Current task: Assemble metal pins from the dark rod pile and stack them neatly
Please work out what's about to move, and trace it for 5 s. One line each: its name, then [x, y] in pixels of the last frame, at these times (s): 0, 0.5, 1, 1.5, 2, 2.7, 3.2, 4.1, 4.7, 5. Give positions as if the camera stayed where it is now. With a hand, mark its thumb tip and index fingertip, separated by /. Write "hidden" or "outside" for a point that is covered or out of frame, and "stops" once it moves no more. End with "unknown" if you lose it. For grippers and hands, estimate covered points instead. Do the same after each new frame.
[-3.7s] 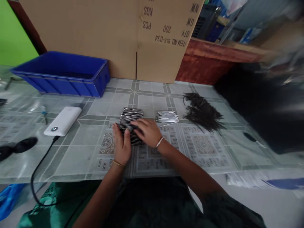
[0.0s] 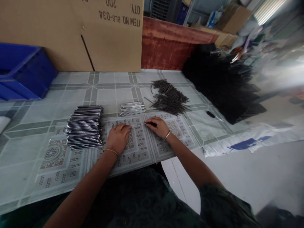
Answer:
silver metal pins: [135, 125] [136, 125] [133, 127] [104, 127] hidden hidden hidden hidden hidden hidden
black sleeves: [151, 124] [152, 124] [146, 126] [120, 124] hidden hidden hidden hidden hidden hidden
silver metal pins: hidden hidden hidden hidden hidden hidden [128, 118] [131, 121] [133, 122] [133, 122]
black sleeves: hidden hidden hidden hidden hidden hidden hidden [150, 100] [150, 121] [150, 121]
left hand: [129, 130]/[131, 128] [129, 131]/[132, 128] [130, 131]/[132, 127] [101, 130]/[99, 119] [62, 128]/[62, 118] [66, 126]/[61, 119] [123, 129]/[125, 121] [127, 127]/[128, 126] stops
right hand: [146, 125]/[144, 123] [147, 125]/[145, 124] [141, 129]/[139, 126] [112, 127]/[112, 126] [74, 130]/[80, 113] [119, 118]/[121, 107] [135, 125]/[135, 115] [147, 101]/[142, 99] [146, 120]/[144, 120] [146, 121]/[143, 120]

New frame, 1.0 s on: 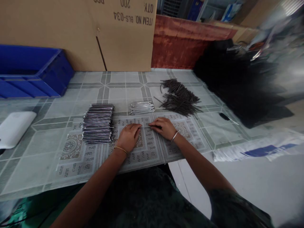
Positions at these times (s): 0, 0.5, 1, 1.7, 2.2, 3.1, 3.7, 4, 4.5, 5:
silver metal pins: [143, 126] [117, 125] hidden hidden hidden hidden hidden hidden hidden hidden
black sleeves: [155, 126] [131, 123] hidden hidden hidden hidden hidden hidden hidden hidden
silver metal pins: hidden hidden hidden hidden [139, 116] [141, 120] [143, 121] [143, 121] [143, 121] [142, 124]
black sleeves: hidden hidden hidden hidden hidden [161, 100] [160, 121] [160, 121] [159, 121] [151, 125]
left hand: [140, 130]/[142, 126] [114, 127]/[112, 117] [80, 123]/[80, 115] [83, 122]/[79, 115] [133, 128]/[136, 120] [137, 125]/[137, 125] [138, 125]/[139, 125] stops
right hand: [151, 128]/[148, 125] [124, 125]/[124, 124] [90, 126]/[95, 110] [130, 117]/[133, 106] [145, 124]/[145, 114] [158, 101]/[153, 98] [156, 120]/[153, 119] [156, 120]/[153, 119] [156, 120]/[153, 120] [147, 124]/[145, 124]

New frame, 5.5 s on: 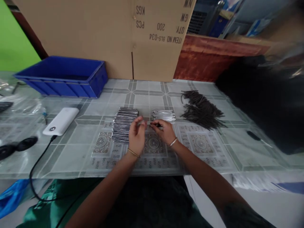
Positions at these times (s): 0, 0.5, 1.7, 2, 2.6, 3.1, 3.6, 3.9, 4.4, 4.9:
silver metal pins: hidden hidden [163, 128] [164, 129] [164, 129] [156, 131] hidden hidden hidden hidden
black sleeves: hidden hidden [181, 120] [183, 130] [182, 131] [165, 133] hidden hidden hidden hidden
left hand: [143, 123]/[141, 119] [124, 126]/[122, 117] [158, 134]/[160, 132] [158, 132]/[160, 131] [158, 133]/[160, 132] [159, 132]/[159, 126] [114, 120]/[112, 112] [117, 120]/[116, 113] [117, 121]/[111, 113] [157, 126]/[159, 122]
right hand: [150, 125]/[149, 124] [134, 119]/[133, 118] [180, 122]/[176, 117] [178, 129]/[175, 129] [178, 130]/[175, 129] [162, 135]/[161, 131] [116, 123]/[115, 122] [134, 116]/[138, 110] [148, 120]/[149, 110] [176, 130]/[173, 124]

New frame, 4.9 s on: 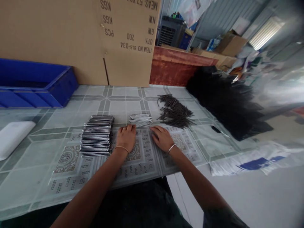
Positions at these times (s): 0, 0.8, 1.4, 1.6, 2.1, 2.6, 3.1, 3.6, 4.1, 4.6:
silver metal pins: [141, 127] [139, 132] [140, 133] [140, 133] [140, 131] [141, 133] [143, 136] [113, 142] hidden hidden
black sleeves: hidden [168, 120] [169, 134] [169, 134] [162, 130] [161, 137] [159, 138] [121, 140] hidden hidden
left hand: [134, 132]/[136, 127] [136, 141]/[137, 138] [136, 141]/[138, 138] [136, 141]/[138, 138] [136, 140]/[138, 138] [136, 140]/[138, 139] [136, 141]/[139, 139] [115, 141]/[116, 135] [88, 147]/[88, 142] [133, 137]/[134, 134]
right hand: [153, 134]/[150, 127] [164, 120]/[162, 119] [167, 110]/[164, 109] [166, 116]/[163, 113] [166, 134]/[165, 133] [156, 136]/[153, 135] [154, 137]/[151, 136] [119, 141]/[119, 139] [128, 130]/[124, 127] [157, 133]/[155, 131]

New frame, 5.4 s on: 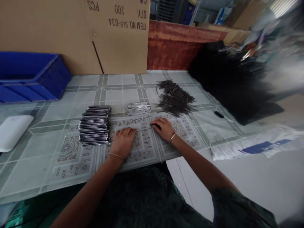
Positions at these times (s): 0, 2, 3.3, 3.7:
silver metal pins: [140, 129] [116, 128] hidden hidden
black sleeves: [156, 125] [128, 126] hidden hidden
left hand: [131, 136]/[135, 131] [116, 135]/[113, 123] unknown
right hand: [153, 126]/[150, 125] [120, 130]/[117, 128] [90, 119]/[106, 108] [137, 126]/[134, 121]

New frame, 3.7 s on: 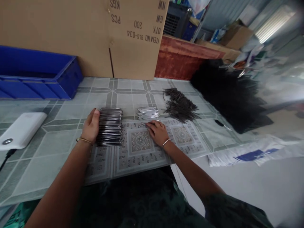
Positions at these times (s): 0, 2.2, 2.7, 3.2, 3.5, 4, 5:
silver metal pins: [148, 124] hidden hidden hidden [153, 132] [151, 134] [150, 131]
black sleeves: hidden hidden hidden [197, 113] [188, 116] [176, 132] [167, 130]
right hand: [149, 129]/[146, 124] [183, 122]/[182, 118] [183, 116]/[184, 118] [194, 111]/[191, 109] [188, 115]/[185, 114] [174, 132]/[169, 131] [164, 130]/[161, 129]

